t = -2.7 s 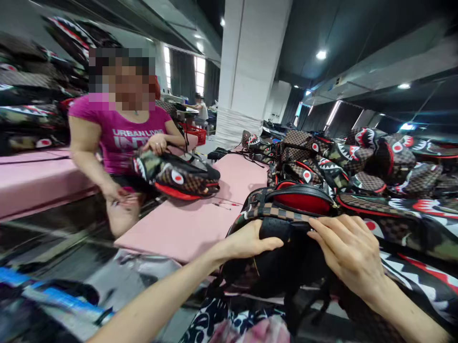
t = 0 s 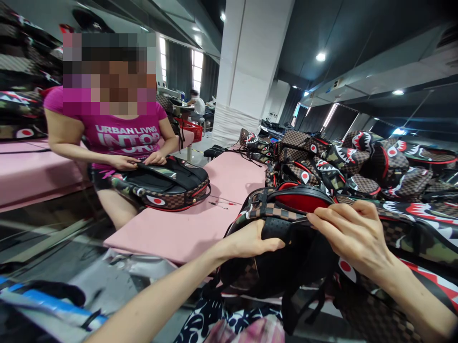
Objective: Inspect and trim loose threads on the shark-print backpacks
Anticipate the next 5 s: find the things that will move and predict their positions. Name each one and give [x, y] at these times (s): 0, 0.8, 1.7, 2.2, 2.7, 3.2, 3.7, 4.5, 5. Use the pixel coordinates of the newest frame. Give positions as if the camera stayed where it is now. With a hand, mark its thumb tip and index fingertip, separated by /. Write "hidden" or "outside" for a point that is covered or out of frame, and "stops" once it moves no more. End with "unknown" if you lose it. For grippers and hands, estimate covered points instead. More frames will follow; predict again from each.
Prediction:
shark-print checkered backpack: [279, 246] [279, 249] [297, 264] [246, 337] [241, 313] [241, 314] [247, 296] [254, 268] [253, 272]
small black thread snips: [302, 220] hidden [355, 284] [289, 259] [277, 284] [285, 294] [295, 274] [306, 252] [303, 268]
left hand: [284, 246]/[295, 220] [285, 248]/[296, 229] [296, 268]/[296, 260] [258, 234]/[262, 236] [236, 263]/[246, 272] [216, 324]/[220, 323] [243, 218]/[245, 214] [288, 220]/[277, 219] [288, 220]/[278, 220]

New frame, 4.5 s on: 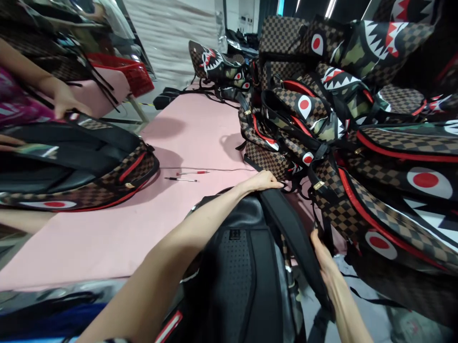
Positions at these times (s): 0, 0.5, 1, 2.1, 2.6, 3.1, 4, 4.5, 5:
shark-print checkered backpack: [240, 272] [237, 283] [240, 290] [238, 327] outside outside [211, 272] [194, 316] outside
small black thread snips: [317, 229] [314, 249] [318, 253] [314, 250] [363, 321] [352, 334] [219, 176] [223, 183] [174, 313]
left hand: [284, 185]/[267, 186] [285, 186]/[268, 189] [284, 188]/[271, 193] [289, 248]/[287, 251] [285, 246]/[279, 243] [163, 247]/[171, 219] [128, 227]/[142, 249] [70, 301]/[106, 304] outside
right hand: [307, 232]/[297, 239] [305, 245]/[294, 254] [307, 247]/[293, 253] [299, 255]/[299, 262] [341, 321]/[339, 330] [328, 333]/[320, 332] [209, 188]/[220, 191] [213, 187]/[221, 191] [131, 330]/[151, 326]

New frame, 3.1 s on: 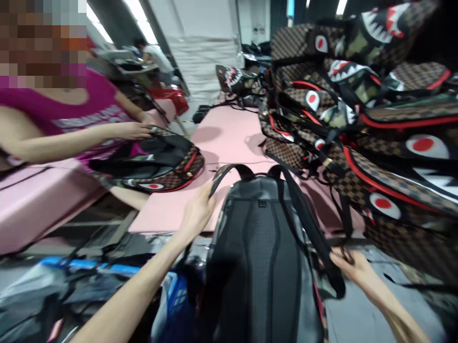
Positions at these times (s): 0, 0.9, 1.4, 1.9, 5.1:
shark-print checkered backpack: [263, 257] [246, 216] [238, 236] [227, 286] [260, 274]
small black thread snips: [346, 255] [245, 159] [249, 164] [230, 222] [389, 313]
left hand: [217, 198]/[219, 184] [198, 187]/[205, 202] [180, 217]/[193, 225] [179, 248]/[199, 246] [193, 304]/[190, 290]
right hand: [327, 253]/[324, 258] [240, 168]/[247, 171] [242, 166]/[247, 170] [211, 226]/[218, 231] [371, 314]/[361, 292]

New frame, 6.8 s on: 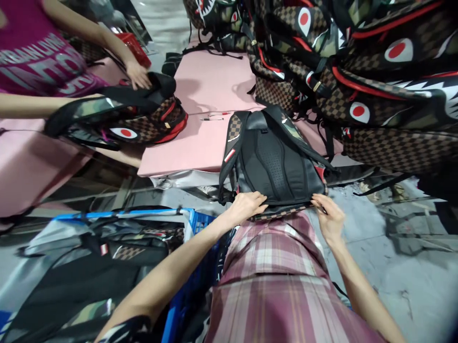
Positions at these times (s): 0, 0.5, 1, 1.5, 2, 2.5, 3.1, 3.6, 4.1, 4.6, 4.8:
shark-print checkered backpack: [273, 164] [276, 162] [275, 169] [281, 167] [271, 166] [271, 166] [270, 166] [274, 174] [277, 175] [278, 175] [276, 171]
small black thread snips: [320, 207] [260, 220] [305, 204] [347, 189] [329, 185] [343, 186] [275, 130] [279, 157] [281, 159] [285, 166] [286, 150]
left hand: [267, 206]/[268, 200] [268, 206]/[270, 204] [255, 219]/[260, 201] [260, 192]/[255, 186] [262, 203]/[262, 202] [245, 175]/[243, 170] [259, 139]/[261, 135] [268, 144]/[263, 149] [266, 135]/[265, 143] [266, 159]/[269, 162] [264, 160]/[268, 161]
right hand: [313, 206]/[308, 200] [260, 217]/[258, 215] [322, 211]/[317, 208] [332, 188]/[330, 184] [319, 185]/[318, 181] [326, 183]/[323, 181] [275, 131]/[275, 131] [285, 151]/[283, 154] [285, 151]/[285, 155] [290, 159]/[283, 158] [282, 151]/[279, 145]

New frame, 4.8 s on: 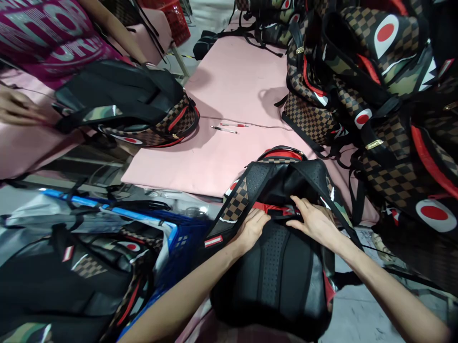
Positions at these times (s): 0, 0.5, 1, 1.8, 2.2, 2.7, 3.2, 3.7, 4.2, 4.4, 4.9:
shark-print checkered backpack: [276, 246] [274, 243] [275, 240] [281, 243] [271, 237] [237, 296] [289, 314] [313, 326] [312, 332] [319, 342] [310, 338]
small black thread snips: [298, 215] [286, 201] [309, 188] [332, 203] [326, 196] [312, 183] [360, 227] [402, 248] [407, 279] [399, 285] [385, 279]
left hand: [265, 219]/[270, 221] [264, 218]/[270, 219] [241, 166]/[249, 157] [271, 238]/[270, 218] [239, 183]/[237, 179] [241, 197]/[233, 213] [320, 235]/[302, 235] [350, 241]/[320, 249] [359, 245]/[332, 252] [369, 250]/[339, 264] [368, 250]/[341, 261]
right hand: [292, 216]/[290, 203] [286, 198]/[284, 198] [304, 190]/[303, 185] [311, 192]/[305, 183] [244, 176]/[247, 176] [277, 190]/[282, 192] [335, 227]/[330, 231] [383, 242]/[360, 230] [407, 285]/[407, 260] [410, 299]/[404, 269] [403, 286]/[395, 269]

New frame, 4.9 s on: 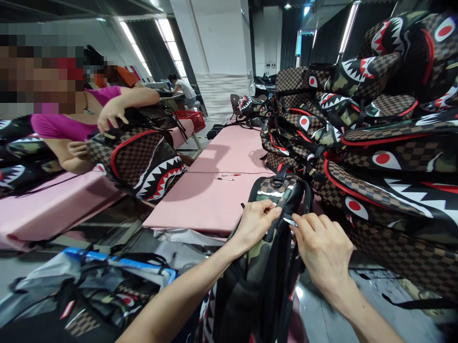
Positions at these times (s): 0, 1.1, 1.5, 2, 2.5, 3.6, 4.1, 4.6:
shark-print checkered backpack: [258, 259] [257, 260] [258, 260] [259, 261] [260, 262] [258, 263] [242, 209] [241, 217]
small black thread snips: [291, 222] [287, 219] [294, 221] [288, 219] [289, 219] [284, 213] [239, 189] [223, 180]
left hand: [280, 209]/[274, 220] [278, 208]/[271, 220] [276, 207]/[269, 219] [277, 208]/[270, 218] [278, 208]/[270, 218] [275, 207]/[270, 217] [221, 197]/[215, 209] unknown
right hand: [297, 222]/[295, 217] [292, 220]/[292, 217] [292, 221]/[291, 216] [292, 219]/[292, 218] [291, 220]/[291, 219] [281, 207]/[280, 207] [266, 158]/[265, 163] [224, 182]/[224, 181]

